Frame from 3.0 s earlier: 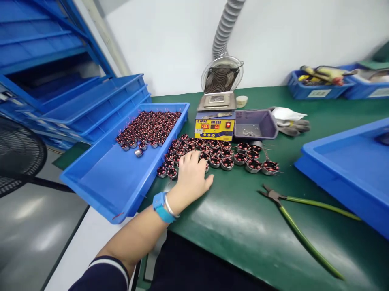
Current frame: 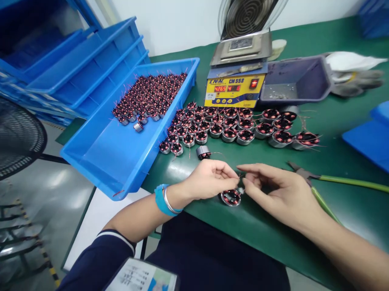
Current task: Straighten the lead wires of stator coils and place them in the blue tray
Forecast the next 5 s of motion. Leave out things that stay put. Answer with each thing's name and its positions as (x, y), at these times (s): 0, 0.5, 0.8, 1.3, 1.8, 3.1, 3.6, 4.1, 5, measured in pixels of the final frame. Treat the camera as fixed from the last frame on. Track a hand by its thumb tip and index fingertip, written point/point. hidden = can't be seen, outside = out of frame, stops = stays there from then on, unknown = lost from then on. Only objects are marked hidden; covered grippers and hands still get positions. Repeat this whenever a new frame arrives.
left hand: (246, 186)/(236, 180) (247, 193)/(242, 186) (245, 187)/(238, 172) (243, 181)/(239, 180) (244, 182)/(239, 182) (254, 188)/(241, 184) (250, 184)/(241, 186) (257, 186)/(241, 185) (260, 187)/(242, 185)
right hand: (245, 179)/(235, 177) (242, 174)/(240, 180) (251, 180)/(245, 175) (251, 182)/(244, 180) (250, 181)/(242, 182) (252, 181)/(242, 185) (256, 179)/(248, 179) (255, 178)/(250, 185) (261, 186)/(249, 185)

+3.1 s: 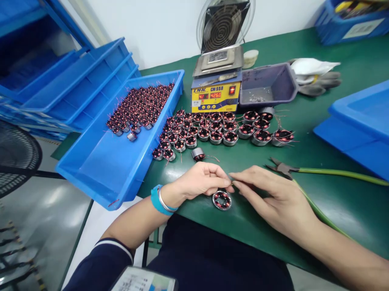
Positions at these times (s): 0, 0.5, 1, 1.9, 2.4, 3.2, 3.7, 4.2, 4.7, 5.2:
copper-wound stator coil: (222, 200) (222, 199) (222, 199) (223, 200) (220, 205) (220, 208) (220, 208) (220, 208) (220, 208) (224, 202)
left hand: (237, 185)/(227, 183) (235, 182)/(227, 184) (240, 183)/(227, 184) (243, 184)/(228, 184) (239, 197)/(229, 191) (234, 200)/(229, 195) (233, 197)/(229, 195) (232, 197)/(229, 195) (232, 196)/(228, 195) (235, 188)/(227, 186)
right hand: (234, 179)/(227, 184) (237, 177)/(233, 177) (237, 175)/(235, 183) (243, 182)/(233, 182) (233, 185)/(239, 197) (231, 188)/(241, 203) (242, 193)/(236, 197) (248, 199)/(233, 196) (237, 194)/(235, 195) (244, 187)/(248, 193)

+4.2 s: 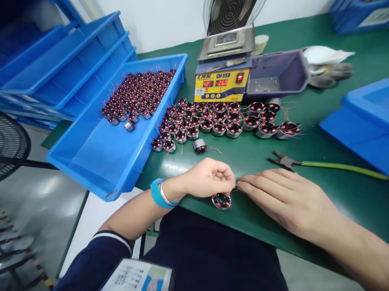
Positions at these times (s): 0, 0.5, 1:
left hand: (235, 189)/(232, 187) (235, 188)/(232, 187) (239, 180)/(231, 178)
right hand: (252, 191)/(236, 188) (242, 186)/(238, 187) (249, 179)/(252, 186)

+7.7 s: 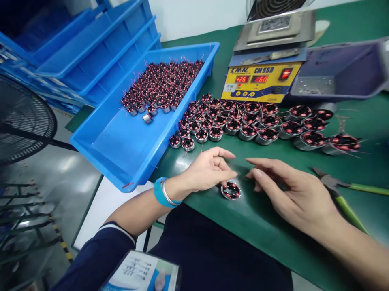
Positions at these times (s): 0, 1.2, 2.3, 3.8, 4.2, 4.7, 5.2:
copper-wound stator coil: (230, 191) (230, 190) (232, 189) (232, 198) stops
left hand: (241, 176)/(236, 163) (237, 170)/(237, 172) (243, 171)/(239, 172) (247, 185)/(243, 183) (248, 188)/(242, 184) (250, 188)/(242, 186) (245, 187)/(240, 184)
right hand: (251, 170)/(243, 162) (245, 173)/(245, 166) (252, 174)/(241, 174) (247, 177)/(248, 194) (251, 180)/(249, 193) (250, 180)/(250, 195) (270, 178)/(260, 182)

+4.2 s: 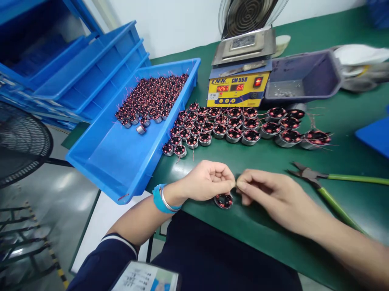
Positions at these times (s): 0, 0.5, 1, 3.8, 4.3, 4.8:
copper-wound stator coil: (224, 200) (224, 200) (224, 201) hidden outside outside
right hand: (238, 180)/(239, 193) (237, 180)/(241, 195) (255, 176)/(248, 181) unknown

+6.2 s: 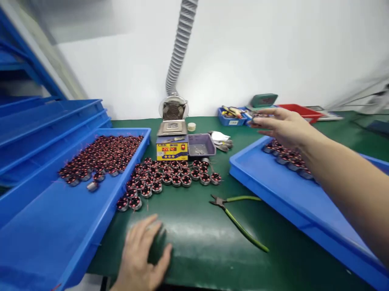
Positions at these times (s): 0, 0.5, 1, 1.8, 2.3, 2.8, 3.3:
copper-wound stator coil: hidden (159, 186) (174, 230) (171, 239) (169, 243) (173, 237) (172, 238)
left hand: (162, 238)/(162, 221) (159, 188)/(158, 185) (176, 231)/(170, 227) (174, 224)/(173, 234) (161, 222)/(154, 230) (174, 220)/(171, 220) (175, 222)/(171, 223)

